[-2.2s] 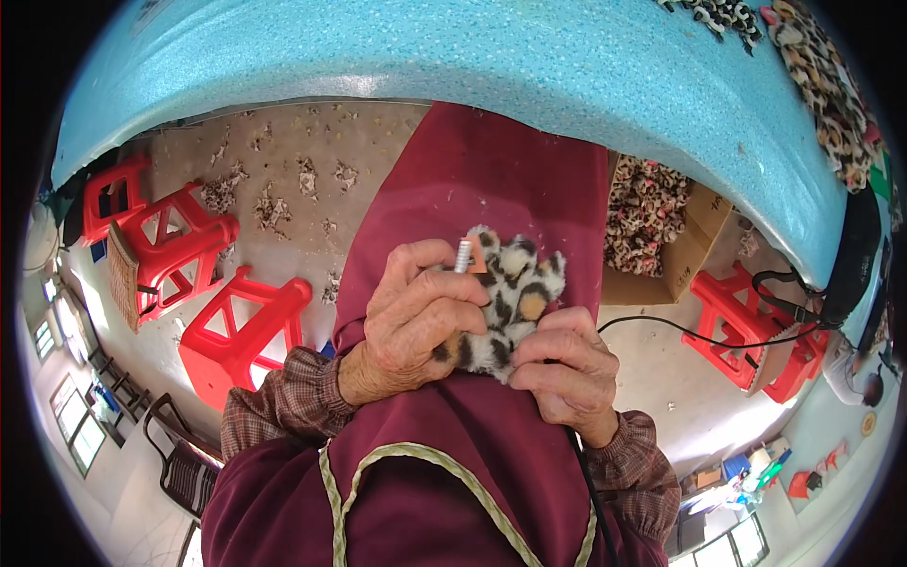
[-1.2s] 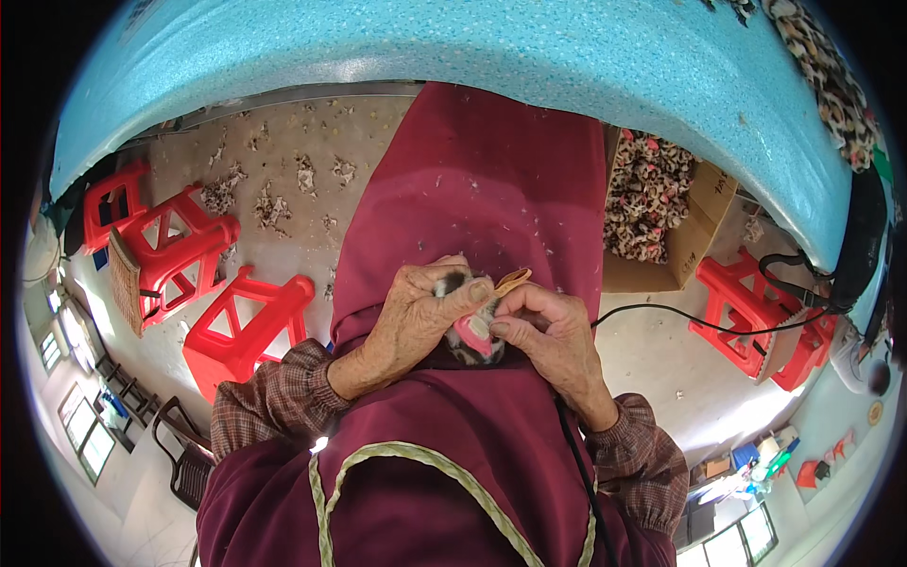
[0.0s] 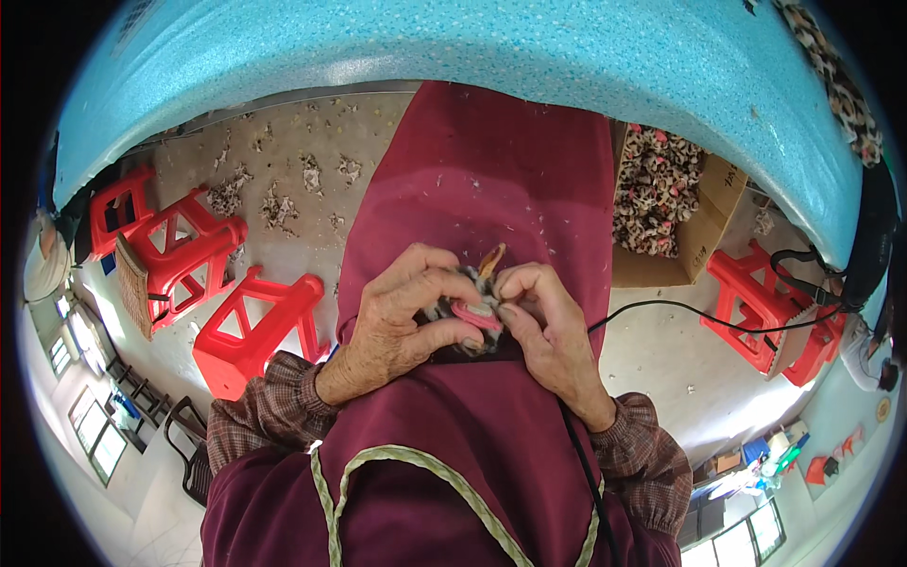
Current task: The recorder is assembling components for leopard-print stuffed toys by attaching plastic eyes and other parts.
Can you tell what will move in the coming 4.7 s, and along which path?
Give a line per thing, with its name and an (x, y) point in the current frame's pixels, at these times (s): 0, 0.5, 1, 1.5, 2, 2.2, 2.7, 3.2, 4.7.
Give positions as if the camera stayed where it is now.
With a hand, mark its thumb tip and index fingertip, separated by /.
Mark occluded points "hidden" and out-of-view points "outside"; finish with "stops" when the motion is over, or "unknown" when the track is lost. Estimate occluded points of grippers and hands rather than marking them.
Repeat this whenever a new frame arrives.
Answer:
leopard-print plush toy skin: (471, 312) (470, 313) (482, 315) (473, 323) (463, 307) (459, 301) (459, 311) (452, 305) (456, 288)
left hand: (474, 338)/(473, 296) (471, 330)/(458, 283) (470, 318)/(461, 315) (463, 309)/(461, 322) (472, 309)/(460, 309) (456, 290)/(451, 293) (459, 300)/(450, 300) (448, 300)/(452, 284) (479, 302)/(480, 265)
right hand: (499, 311)/(507, 298) (493, 322)/(499, 304) (491, 327)/(496, 316) (498, 334)/(500, 327) (476, 304)/(485, 285) (481, 311)/(484, 283) (463, 313)/(468, 286) (501, 294)/(508, 269) (492, 304)/(486, 290)

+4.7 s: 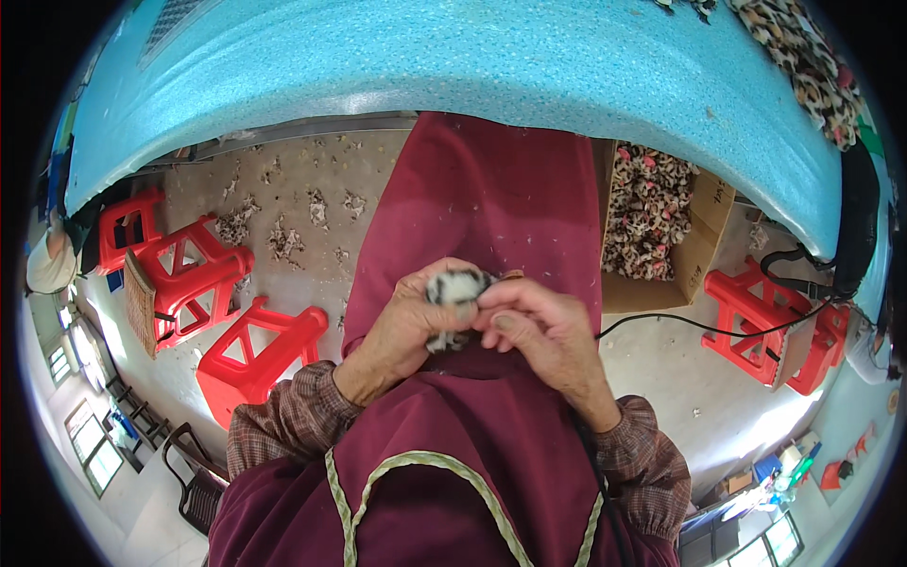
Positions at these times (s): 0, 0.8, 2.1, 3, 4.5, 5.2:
leopard-print plush toy skin: (456, 302) (469, 336) (484, 330) (466, 301) (480, 310) (503, 312)
left hand: (478, 314)/(479, 282) (468, 301)/(492, 308) (478, 299)/(501, 298) (457, 268)/(480, 270) (484, 298)/(492, 286) (495, 336)/(501, 302)
right hand: (490, 315)/(484, 303) (510, 287)/(507, 291) (510, 285)/(518, 296) (663, 23)/outside (512, 308)/(512, 296) (510, 319)/(514, 320)

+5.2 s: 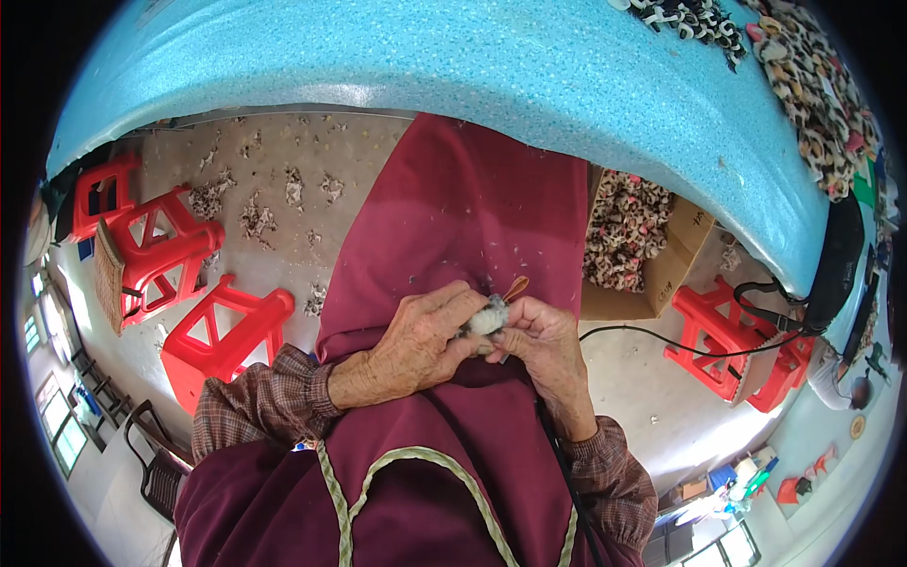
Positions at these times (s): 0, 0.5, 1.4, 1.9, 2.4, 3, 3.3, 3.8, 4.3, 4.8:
leopard-print plush toy skin: (485, 319) (467, 362) (430, 389) (434, 344) hidden hidden hidden hidden hidden hidden
left hand: (475, 342)/(485, 310) (457, 370)/(467, 346) (434, 388)/(442, 374) (424, 329)/(429, 313) unknown
right hand: (491, 326)/(495, 327) (484, 356)/(483, 329) (451, 406)/(450, 399) (647, 258)/(651, 243) unknown

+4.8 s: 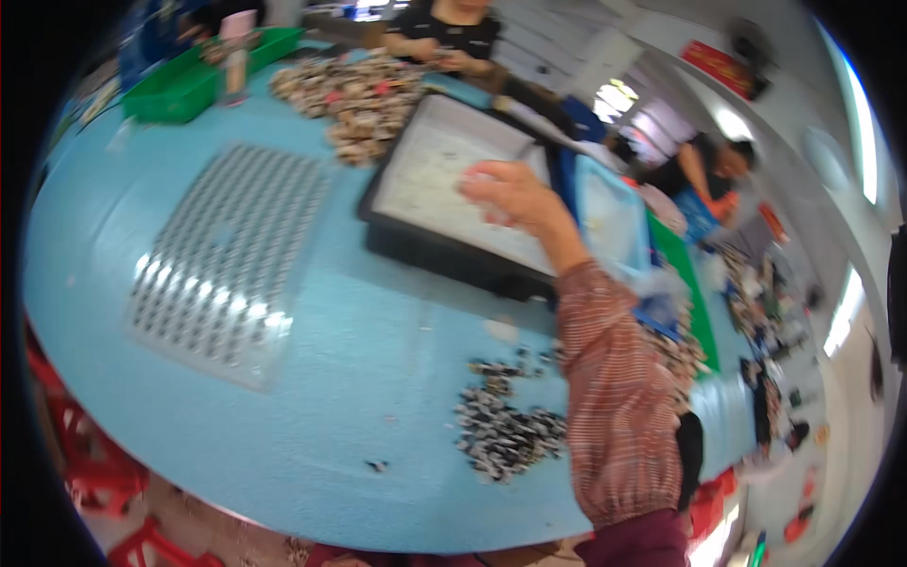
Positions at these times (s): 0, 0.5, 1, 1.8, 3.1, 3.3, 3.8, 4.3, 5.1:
right hand: (470, 189)/(469, 191) outside outside outside outside outside outside outside outside

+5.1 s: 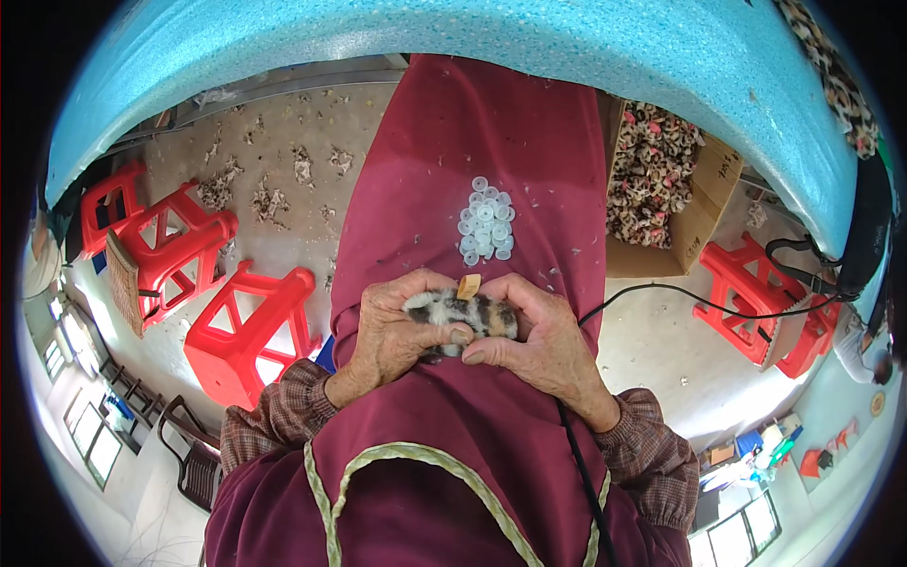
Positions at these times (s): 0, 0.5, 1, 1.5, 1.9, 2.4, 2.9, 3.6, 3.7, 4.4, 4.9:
leopard-print plush toy skin: (459, 318) (454, 321) (455, 308) (449, 302) (443, 297) (431, 345) (425, 363) (433, 371) (434, 371) (446, 365) (440, 355)
single translucent plastic washer: hidden hidden hidden hidden hidden hidden (435, 379) (443, 370) (442, 367) (441, 352) hidden
left hand: (471, 335)/(457, 295) (469, 330)/(451, 296) (463, 314)/(460, 289) (457, 300)/(451, 278) (451, 293)/(443, 276) (448, 352)/(436, 307) (422, 395)/(426, 386) (420, 393)/(422, 384) (421, 393)/(424, 387) (429, 381)/(435, 378) (429, 356)/(432, 344)
right hand: (460, 355)/(477, 305) (453, 343)/(476, 313) (451, 329)/(480, 310) (451, 311)/(469, 300) (446, 305)/(464, 293) (469, 324)/(463, 302) (463, 390)/(469, 378) (451, 381)/(438, 354) (452, 373)/(439, 352) (451, 344)/(445, 341) (453, 329)/(447, 321)

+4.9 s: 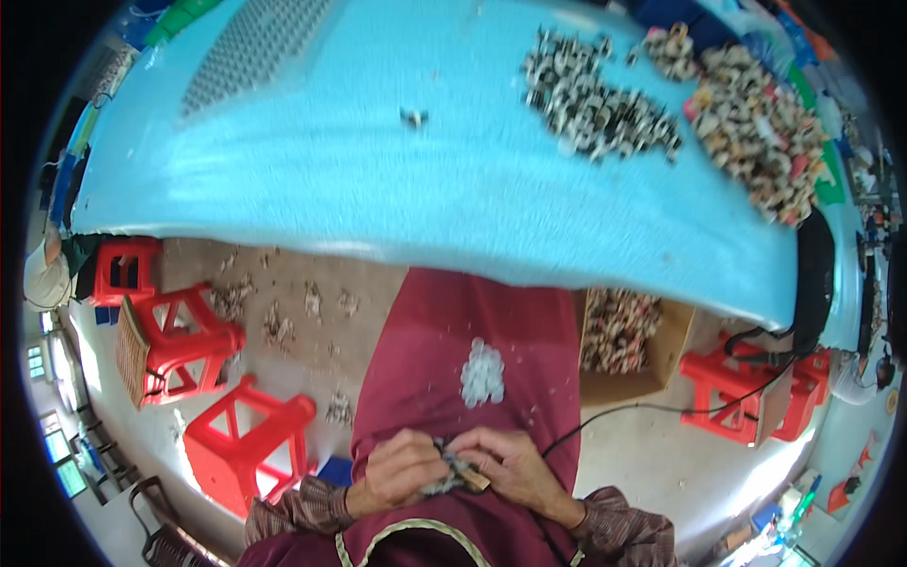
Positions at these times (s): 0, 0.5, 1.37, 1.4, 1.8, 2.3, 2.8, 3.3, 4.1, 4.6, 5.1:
leopard-print plush toy skin: (449, 472) (458, 454) (448, 402) (448, 400) (445, 402) (448, 415) (458, 425) (462, 423) (459, 432) (449, 410) (464, 372)
left hand: (440, 473)/(443, 463) (462, 454)/(460, 429) (439, 383)/(439, 374) (439, 383)/(439, 374) (440, 387)/(436, 376) (440, 410)/(449, 389) (459, 429)/(469, 404) (461, 423)/(472, 401) (466, 443)/(473, 417) (454, 428)/(459, 387) (473, 388)/(479, 369)
right hand: (459, 452)/(453, 447) (466, 438)/(461, 433) (436, 391)/(445, 378) (436, 390)/(444, 377) (441, 386)/(443, 381) (464, 397)/(463, 380) (463, 389)/(466, 373) (478, 386)/(478, 397) (470, 392)/(478, 405) (462, 381)/(461, 381) (484, 383)/(479, 377)

